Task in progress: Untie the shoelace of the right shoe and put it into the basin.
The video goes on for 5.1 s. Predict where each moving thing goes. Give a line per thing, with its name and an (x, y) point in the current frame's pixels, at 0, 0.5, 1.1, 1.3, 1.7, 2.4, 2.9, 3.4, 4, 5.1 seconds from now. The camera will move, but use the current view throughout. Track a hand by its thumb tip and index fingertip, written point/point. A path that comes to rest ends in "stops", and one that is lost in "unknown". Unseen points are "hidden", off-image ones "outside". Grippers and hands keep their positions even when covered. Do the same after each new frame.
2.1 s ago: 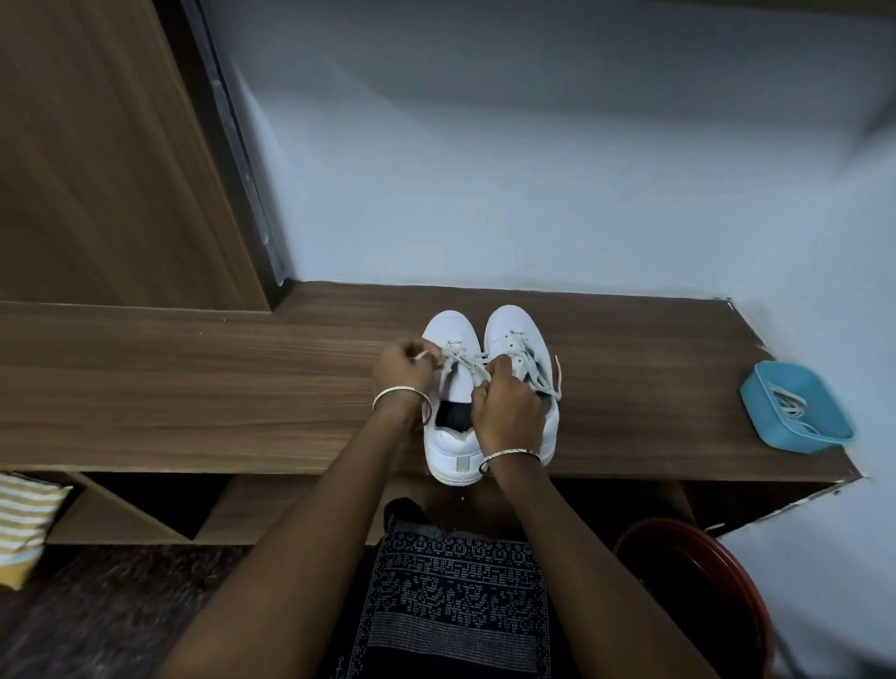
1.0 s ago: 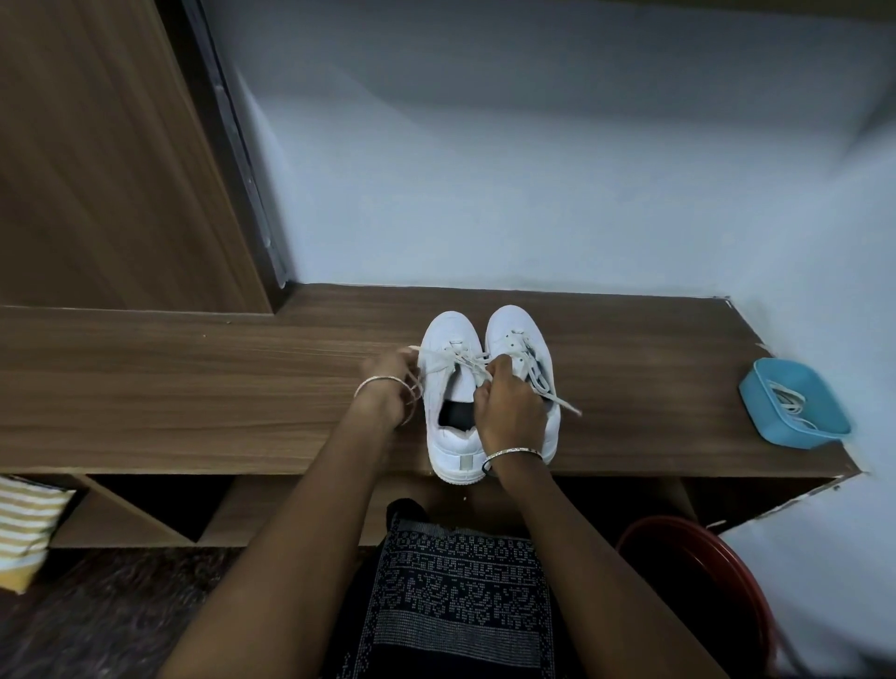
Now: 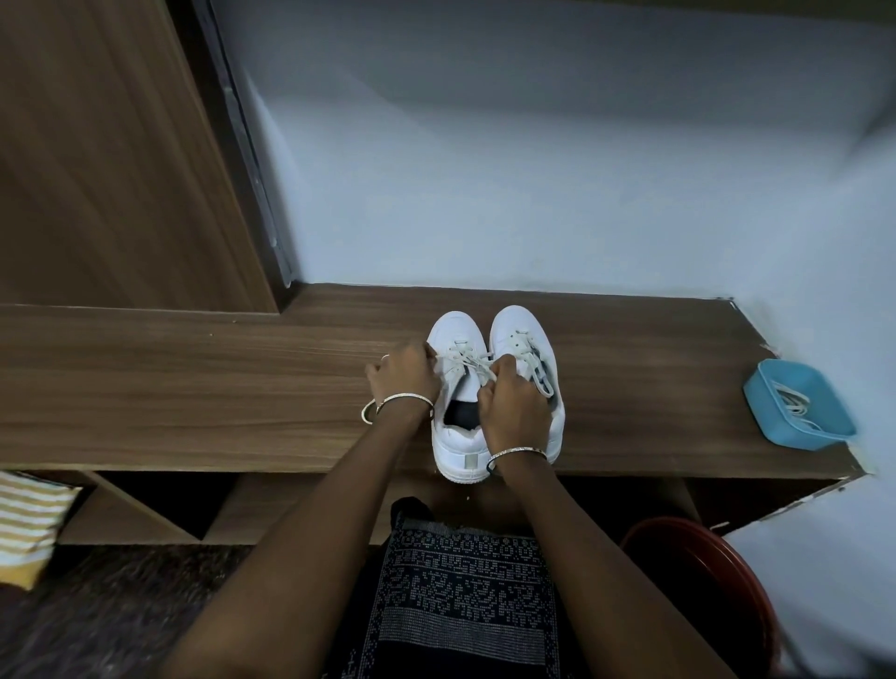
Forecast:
white shoelace: (459, 358) (449, 362) (374, 390) (374, 389) (375, 388) (372, 385) (458, 356) (370, 382) stops
left hand: (427, 362)/(428, 357) (395, 359)/(387, 346) (453, 363)/(459, 347) (458, 354)/(460, 352) (455, 345)/(450, 349) (459, 344)/(455, 345) (435, 345)/(430, 340) (463, 346)/(453, 345) (444, 348)/(444, 355) (465, 356)/(458, 359)

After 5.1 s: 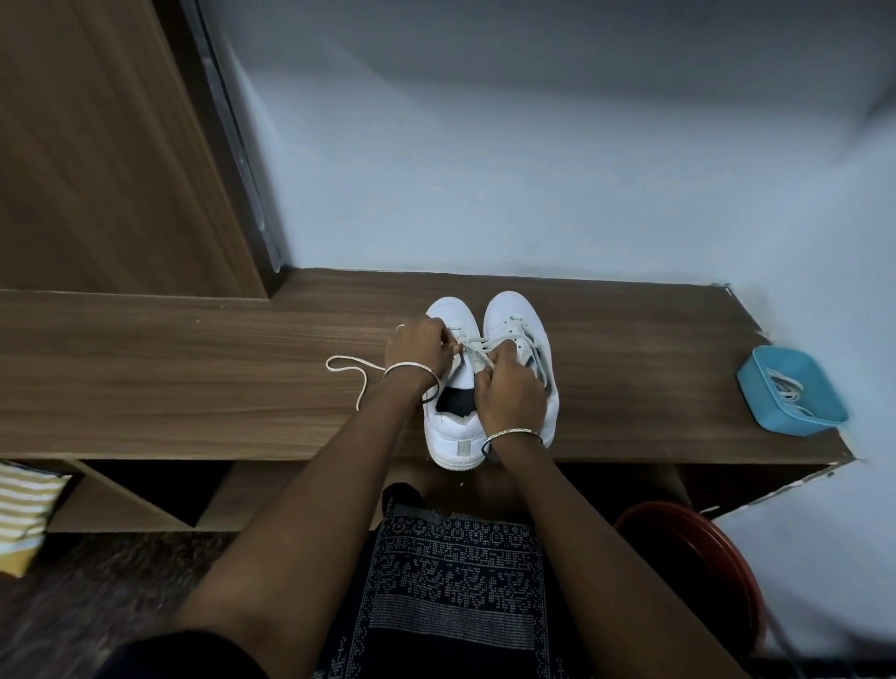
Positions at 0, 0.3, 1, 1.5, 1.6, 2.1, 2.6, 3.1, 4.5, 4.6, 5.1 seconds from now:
white shoelace: (361, 370) (449, 345) (361, 370) (361, 369) (360, 369) (438, 347) (360, 370) (424, 351) (350, 374) (416, 350) (352, 367)
left hand: (458, 342)/(451, 346) (406, 337)/(413, 339) (448, 336)/(439, 335) (446, 341)/(444, 341) (439, 338)/(434, 338) (397, 334)/(402, 331) (442, 337)/(434, 334) (363, 354)/(342, 344) (418, 339)/(415, 336) (381, 343)/(381, 338) (447, 352)/(429, 347)

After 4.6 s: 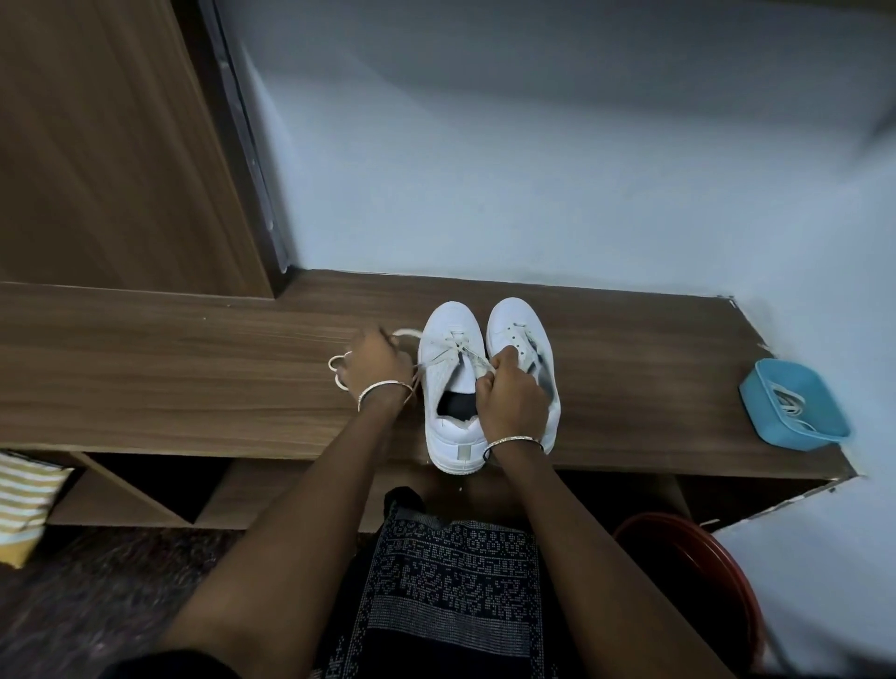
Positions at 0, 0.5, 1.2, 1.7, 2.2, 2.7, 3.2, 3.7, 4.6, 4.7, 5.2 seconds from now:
white shoelace: (420, 353) (356, 368) (360, 367) (359, 367) (363, 365) (366, 367) (379, 361) stops
left hand: (385, 345)/(385, 341) (451, 356)/(432, 350) (434, 362)/(426, 368) (432, 363)/(424, 367) (426, 366)/(422, 365) stops
right hand: (493, 371)/(501, 362) (487, 368)/(493, 362) (461, 344)/(459, 345) (469, 339)/(467, 332) (506, 331)/(497, 335) (456, 351)/(458, 345) (542, 324)/(541, 327) (458, 351)/(459, 354) (459, 350)/(458, 350) (464, 348)/(460, 353) (554, 330)/(553, 327)

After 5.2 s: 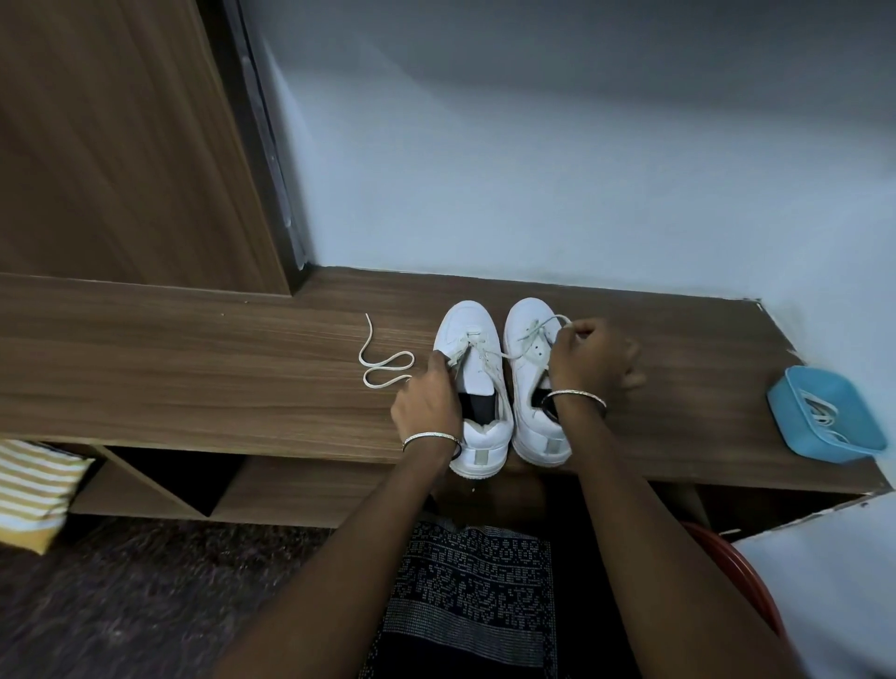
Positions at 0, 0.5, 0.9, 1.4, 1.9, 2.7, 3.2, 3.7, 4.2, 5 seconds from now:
white shoelace: (389, 364) (388, 364) (386, 363) (387, 364) (378, 366) (386, 365) (429, 355) (381, 367) (374, 366) (384, 365)
left hand: (440, 372)/(439, 366) (461, 354)/(446, 370) (472, 333)/(481, 329) (467, 339)/(475, 330) (431, 342)/(437, 337) (466, 346)/(458, 355) (398, 355)/(379, 348) (460, 339)/(460, 340) (434, 339)/(427, 333) (468, 336)/(466, 334)
right hand: (575, 333)/(574, 330) (492, 363)/(497, 360) (509, 360)/(511, 361) (514, 363)/(513, 366) stops

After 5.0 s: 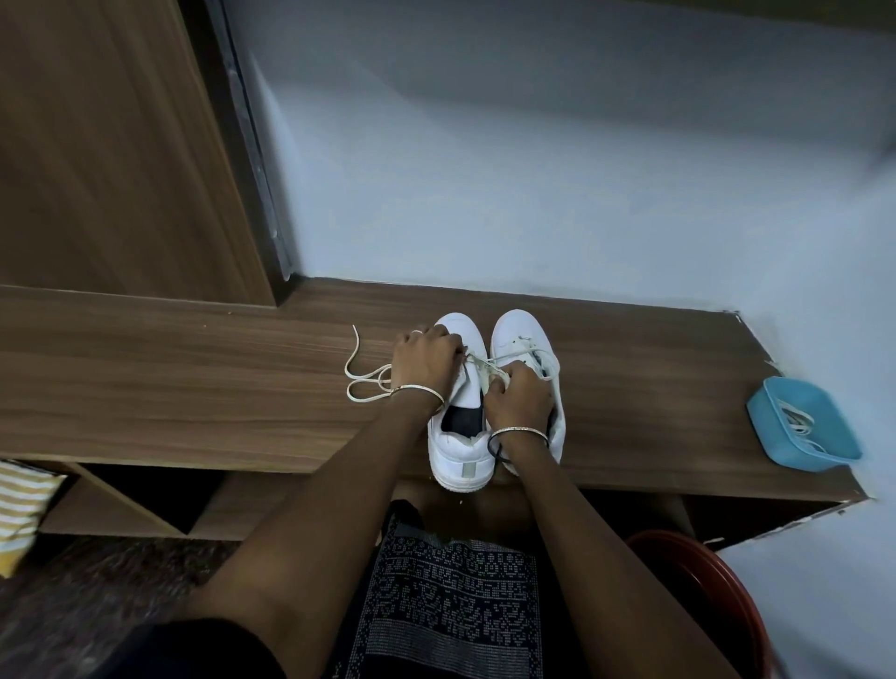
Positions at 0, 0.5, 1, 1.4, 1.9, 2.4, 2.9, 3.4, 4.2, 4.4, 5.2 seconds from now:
white shoelace: (371, 378) (397, 371) (358, 377) (354, 377) (402, 362) (367, 372) stops
left hand: (455, 348)/(453, 347) (352, 360)/(338, 358) (450, 349)/(452, 345) (422, 353)/(420, 352) (393, 346)/(378, 347) (441, 370)/(435, 373) (426, 380)/(430, 375) (421, 379)/(428, 372) stops
right hand: (501, 375)/(502, 380) (499, 376)/(500, 381) (499, 376)/(500, 383) (500, 376)/(500, 380) (500, 375)/(500, 378) (467, 355)/(459, 344) (497, 348)/(505, 352) (465, 347)/(464, 353) (459, 354)/(459, 356) (484, 337)/(483, 341) (541, 331)/(532, 339)

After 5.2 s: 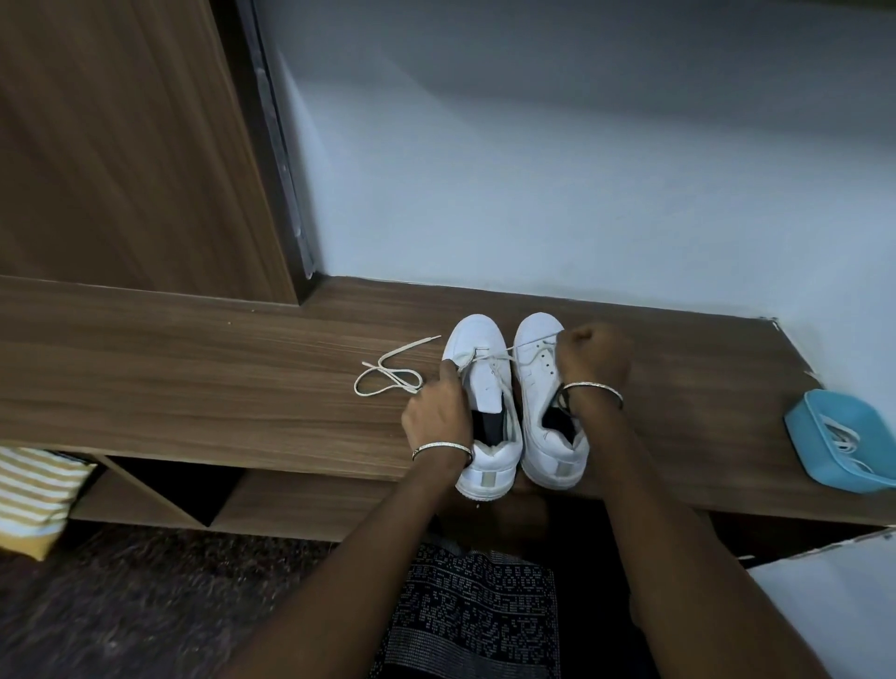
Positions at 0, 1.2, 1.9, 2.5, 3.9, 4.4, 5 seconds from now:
white shoelace: (392, 374) (392, 374) (389, 372) (379, 374) (421, 365) (436, 356) (410, 378)
left hand: (440, 384)/(448, 375) (445, 381)/(448, 377) (468, 364)/(453, 373) (460, 353)/(457, 357) (408, 319)/(393, 344) (428, 340)/(431, 363) (413, 339)/(395, 351)
right hand: (567, 337)/(557, 344) (518, 349)/(516, 340) (550, 349)/(551, 341) (478, 379)/(488, 387) stops

